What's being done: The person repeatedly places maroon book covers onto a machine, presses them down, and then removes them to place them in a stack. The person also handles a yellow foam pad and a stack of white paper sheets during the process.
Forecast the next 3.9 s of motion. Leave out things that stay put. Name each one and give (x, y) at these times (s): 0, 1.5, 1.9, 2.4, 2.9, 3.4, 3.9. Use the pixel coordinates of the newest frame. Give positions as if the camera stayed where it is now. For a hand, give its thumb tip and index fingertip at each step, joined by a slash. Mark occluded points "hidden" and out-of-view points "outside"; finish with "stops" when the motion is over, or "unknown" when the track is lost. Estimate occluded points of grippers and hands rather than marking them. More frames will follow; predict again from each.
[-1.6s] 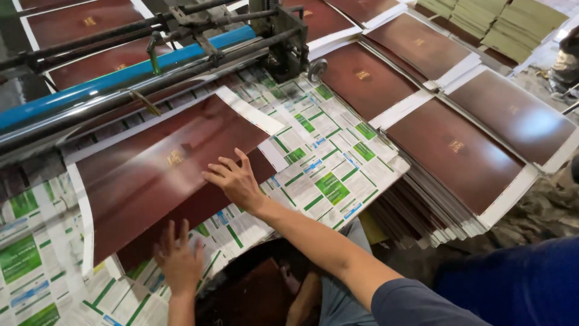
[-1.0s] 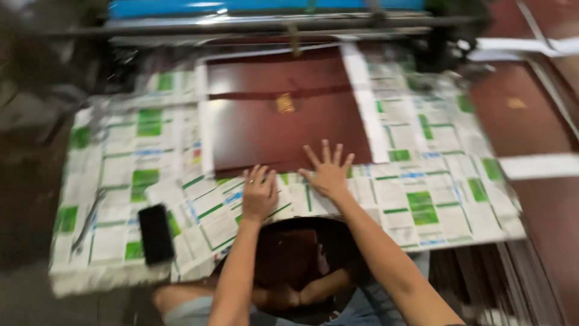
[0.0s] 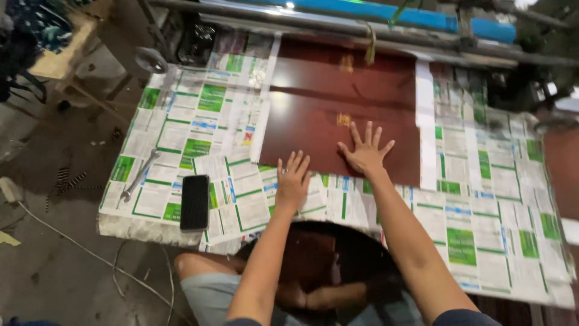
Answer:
maroon cover sheet with gold logo: (342, 121) (345, 98) (347, 74) (348, 56) hidden hidden hidden
maroon cover sheet with gold logo: hidden (335, 154) (335, 154) (328, 123) (329, 114) (345, 109) (336, 83)
left hand: (310, 173)/(307, 156) (316, 186)/(316, 170) (316, 186)/(317, 168) (317, 181)/(309, 160) (320, 190)/(314, 165) stops
right hand: (338, 147)/(354, 124) (338, 163)/(352, 139) (338, 135)/(353, 113) (342, 177)/(343, 152) (366, 149)/(354, 135) (334, 176)/(344, 153) (334, 146)/(346, 123)

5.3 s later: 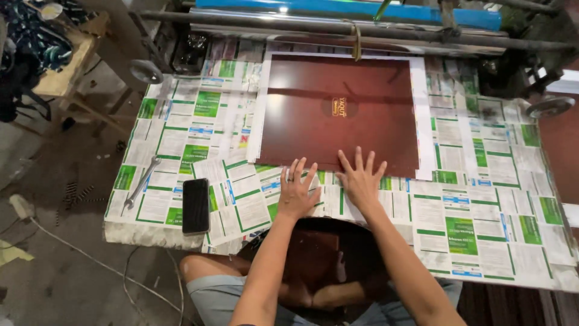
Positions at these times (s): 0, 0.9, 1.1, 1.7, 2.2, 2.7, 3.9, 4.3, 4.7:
maroon cover sheet with gold logo: (337, 110) (335, 82) (337, 67) (338, 60) hidden hidden hidden hidden hidden
maroon cover sheet with gold logo: hidden (328, 140) (328, 140) (331, 119) (334, 107) (332, 92) hidden hidden hidden
maroon cover sheet with gold logo: hidden hidden hidden (332, 165) (332, 165) (332, 165) (337, 108) (336, 110) (337, 94)
left hand: (319, 190)/(315, 166) (321, 189)/(314, 163) (318, 186)/(313, 161) (306, 169)/(313, 159) (311, 180)/(313, 165) (307, 175)/(306, 156) (314, 187)/(312, 168) stops
right hand: (338, 174)/(340, 151) (329, 147)/(341, 123) (330, 136)/(343, 112) (365, 165)/(346, 151) (336, 180)/(346, 154) (335, 162)/(346, 138) (362, 170)/(349, 150) (335, 179)/(345, 154) (333, 162)/(345, 136)

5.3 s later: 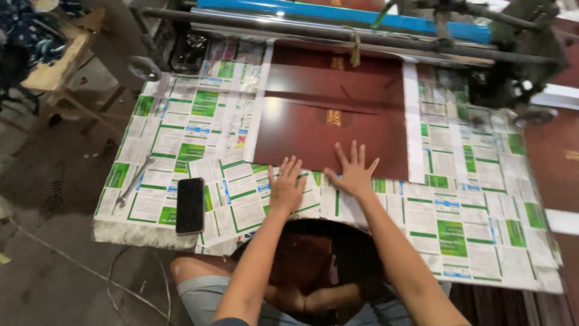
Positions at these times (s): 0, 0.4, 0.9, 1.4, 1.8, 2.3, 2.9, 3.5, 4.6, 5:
maroon cover sheet with gold logo: (332, 122) (342, 130) (331, 115) (333, 96) (335, 77) (336, 55) hidden hidden hidden hidden
maroon cover sheet with gold logo: hidden hidden hidden (330, 154) (330, 154) (331, 116) (334, 107) (335, 99) hidden hidden
maroon cover sheet with gold logo: hidden hidden hidden hidden hidden hidden hidden (330, 160) (334, 113) (335, 109)
left hand: (306, 180)/(300, 161) (300, 166)/(302, 163) (311, 188)/(309, 169) (311, 187)/(309, 168) (311, 184)/(309, 166) (311, 185)/(310, 167) (315, 191)/(312, 168) (314, 188)/(310, 166) stops
right hand: (325, 172)/(338, 144) (355, 173)/(344, 155) (336, 180)/(345, 155) (333, 163)/(346, 139) (332, 145)/(346, 121) (333, 171)/(335, 150) (341, 165)/(339, 147) (330, 169)/(342, 146) (336, 161)/(337, 137) (337, 163)/(338, 143)

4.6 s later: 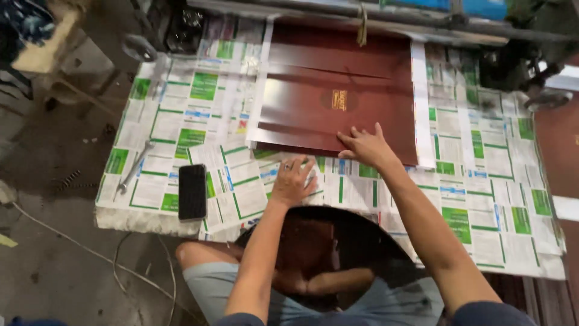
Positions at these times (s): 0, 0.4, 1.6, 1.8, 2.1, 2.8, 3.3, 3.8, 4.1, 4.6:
maroon cover sheet with gold logo: (337, 104) (339, 101) (337, 70) (343, 54) (337, 55) hidden hidden hidden hidden hidden
maroon cover sheet with gold logo: hidden (327, 146) (327, 146) (327, 146) (333, 112) (338, 97) (331, 83) (336, 64) hidden hidden
left hand: (313, 177)/(311, 156) (315, 181)/(311, 156) (308, 178)/(309, 158) (308, 161)/(308, 139) (300, 155)/(299, 150) (305, 174)/(304, 159) (305, 175)/(302, 156) (307, 164)/(297, 140) (314, 151)/(312, 151) (307, 147)/(307, 146)
right hand: (338, 155)/(339, 130) (339, 157)/(341, 136) (331, 131)/(344, 108) (328, 149)/(341, 124) (337, 176)/(341, 144) (332, 170)/(345, 145) (334, 150)/(345, 126) (336, 143)/(349, 119) (360, 179)/(363, 150) (351, 168)/(351, 149)

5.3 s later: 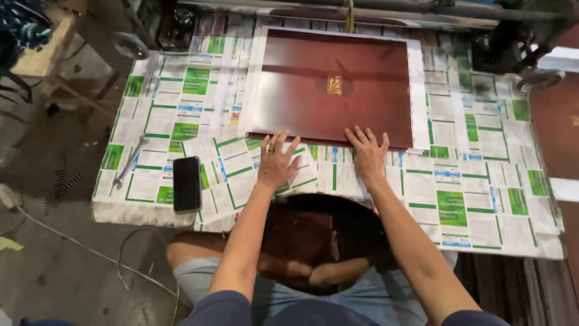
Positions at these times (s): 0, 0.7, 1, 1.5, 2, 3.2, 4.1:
maroon cover sheet with gold logo: (333, 88) (327, 74) (328, 68) (330, 46) (326, 35) hidden hidden
maroon cover sheet with gold logo: hidden (318, 121) (318, 121) (318, 121) (318, 89) (322, 74) (315, 44)
left hand: (297, 157)/(297, 138) (301, 162)/(299, 141) (303, 163)/(300, 142) (303, 156)/(299, 135) (291, 143)/(290, 132) (300, 158)/(292, 137) (299, 159)/(291, 138)
right hand: (360, 146)/(347, 129) (333, 147)/(345, 122) (333, 143)/(345, 118) (332, 118)/(346, 94) (340, 161)/(345, 132) (347, 143)/(348, 124) (328, 118)/(344, 95)

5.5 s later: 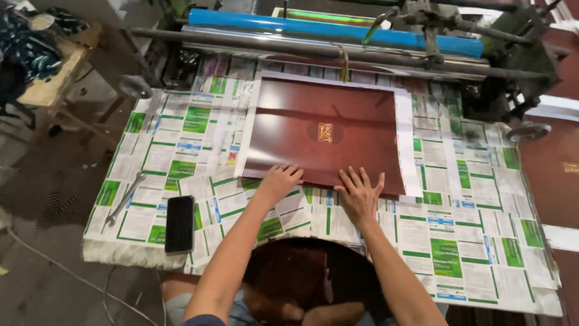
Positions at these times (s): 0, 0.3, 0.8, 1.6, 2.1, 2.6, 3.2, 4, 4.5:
maroon cover sheet with gold logo: (323, 133) (321, 130) (322, 128) (324, 113) (326, 91) (326, 83) hidden hidden hidden
maroon cover sheet with gold logo: hidden (321, 181) (321, 181) (321, 181) (321, 181) (326, 140) (324, 133) (327, 115) (332, 100)
left hand: (301, 183)/(299, 172) (295, 191)/(298, 180) (300, 202)/(297, 183) (299, 202)/(297, 184) (298, 200)/(292, 182) (299, 196)/(297, 182) (302, 200)/(298, 185) (300, 199)/(298, 183) (300, 194)/(294, 174)
right hand: (336, 187)/(341, 171) (354, 180)/(340, 164) (330, 192)/(337, 169) (330, 180)/(340, 155) (326, 198)/(333, 163) (343, 185)/(334, 172) (323, 199)/(331, 175) (321, 178)/(332, 154) (325, 159)/(336, 136)

